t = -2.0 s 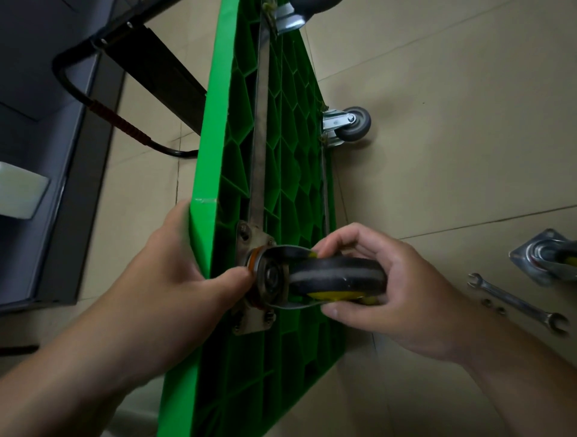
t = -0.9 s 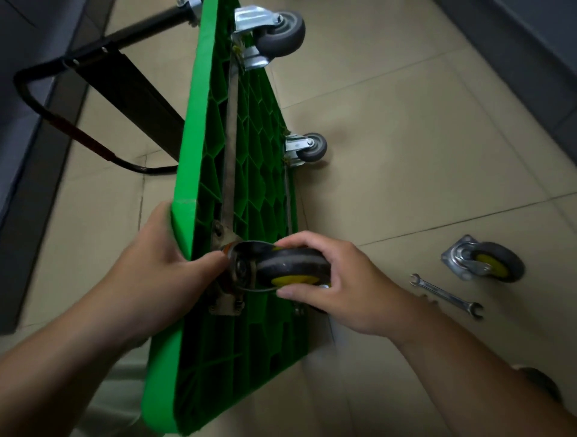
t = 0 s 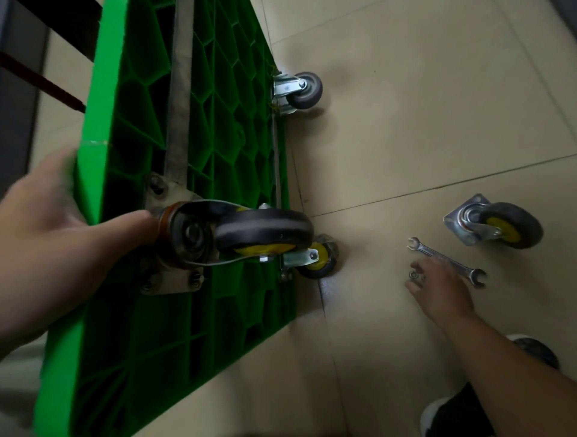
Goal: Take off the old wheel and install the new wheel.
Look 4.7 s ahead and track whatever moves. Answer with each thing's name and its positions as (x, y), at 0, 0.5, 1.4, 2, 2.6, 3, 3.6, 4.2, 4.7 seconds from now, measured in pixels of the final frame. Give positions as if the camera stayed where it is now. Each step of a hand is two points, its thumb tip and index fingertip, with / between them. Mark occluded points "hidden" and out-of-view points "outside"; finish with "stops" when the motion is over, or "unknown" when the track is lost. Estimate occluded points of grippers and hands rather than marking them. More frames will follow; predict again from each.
black caster wheel with yellow hub and orange ring: (243, 230) (243, 232) (231, 241) (212, 241) (211, 245) (214, 243) (218, 243) (220, 242) (224, 239)
small steel hex nut: hidden (386, 240) (170, 177) (162, 178) (161, 171) (164, 177) (160, 174) (153, 176) (161, 180)
right hand: (412, 285)/(413, 272) (387, 250)/(386, 243) (175, 192)/(168, 172) (168, 199)/(160, 173) (158, 169)/(181, 190) (169, 199)/(169, 177) (157, 173)/(176, 193) (155, 177)/(162, 195) (159, 185)/(168, 184)

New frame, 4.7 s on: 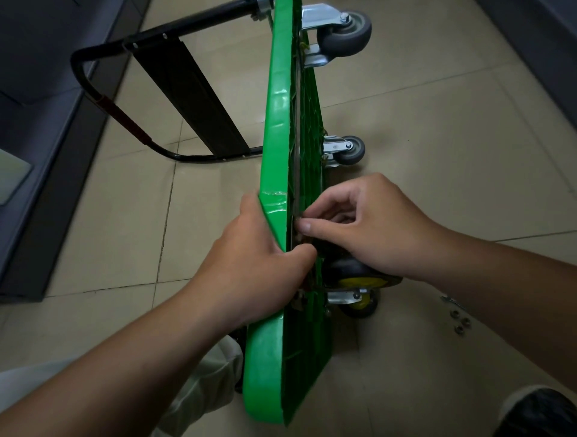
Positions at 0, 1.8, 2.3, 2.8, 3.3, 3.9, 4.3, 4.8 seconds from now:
black caster wheel with yellow hub and orange ring: (349, 271) (330, 266) (340, 267) (353, 268) (349, 270) (351, 269) (350, 267) (352, 260)
small steel hex nut: hidden hidden hidden (425, 271) (356, 308) (302, 289) (299, 291) (296, 287)
left hand: (314, 244)/(287, 203) (288, 251)/(262, 205) unknown
right hand: (297, 225)/(304, 225) (466, 326)/(473, 325) (452, 336)/(454, 329) (425, 276)/(429, 272) (355, 329)/(367, 308) (302, 304)/(304, 291) (299, 306)/(301, 293) (295, 294)/(302, 296)

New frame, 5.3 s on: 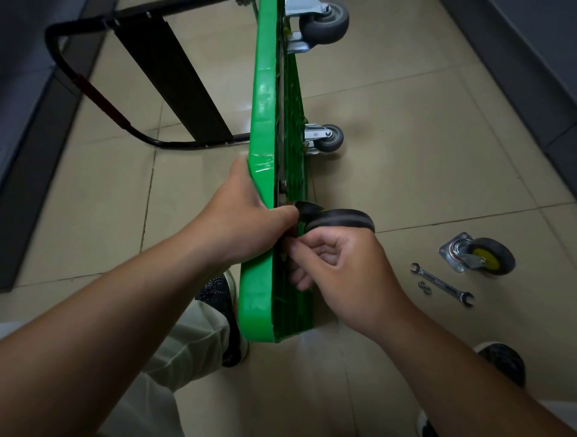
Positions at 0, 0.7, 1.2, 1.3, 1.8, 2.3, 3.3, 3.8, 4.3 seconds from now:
left hand: (296, 209)/(272, 158) (292, 210)/(260, 113) (290, 209)/(259, 114) (291, 210)/(259, 112) (292, 208)/(260, 111) (291, 209)/(259, 112) (288, 216)/(259, 119) unknown
right hand: (290, 246)/(289, 254) (286, 248)/(292, 242) (292, 250)/(290, 249) (291, 255)/(292, 242) (289, 272)/(291, 243) (291, 268)/(294, 240) (434, 283)/(441, 279) unknown

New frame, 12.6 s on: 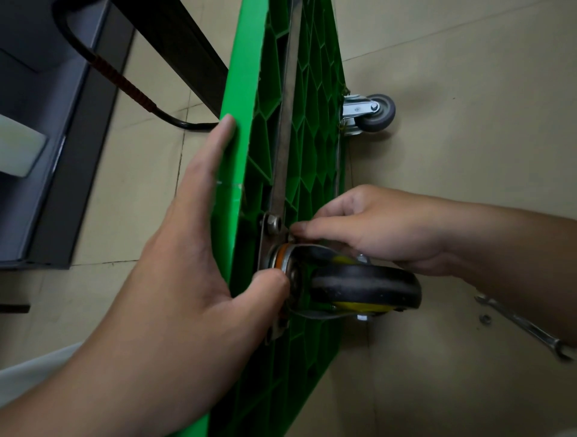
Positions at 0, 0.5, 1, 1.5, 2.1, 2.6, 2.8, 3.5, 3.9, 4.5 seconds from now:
small steel hex nut: (485, 319) (485, 319) (485, 319) (485, 319) (436, 331) (344, 353) (305, 350) (290, 323) (290, 315) (291, 321)

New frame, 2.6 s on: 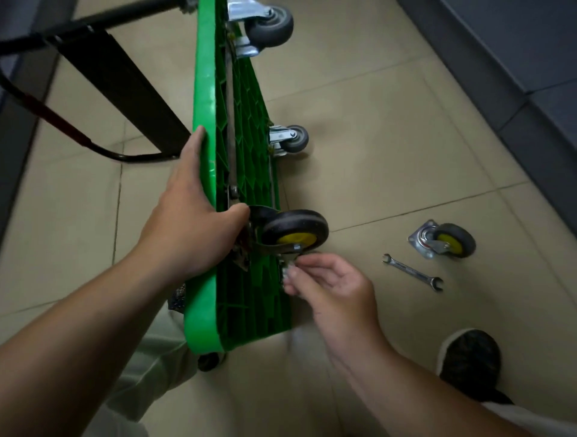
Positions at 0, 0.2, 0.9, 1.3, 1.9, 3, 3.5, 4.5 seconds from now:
small steel hex nut: (287, 269) (262, 267) (250, 260) (250, 256) (251, 260) (252, 255) (249, 262) (253, 261)
right hand: (290, 272)/(298, 263) (262, 269)/(268, 262) (250, 268)/(253, 259) (249, 260)/(246, 259) (253, 262)/(246, 264) (252, 257)/(248, 255) (250, 264)/(247, 259) (254, 277)/(256, 264)

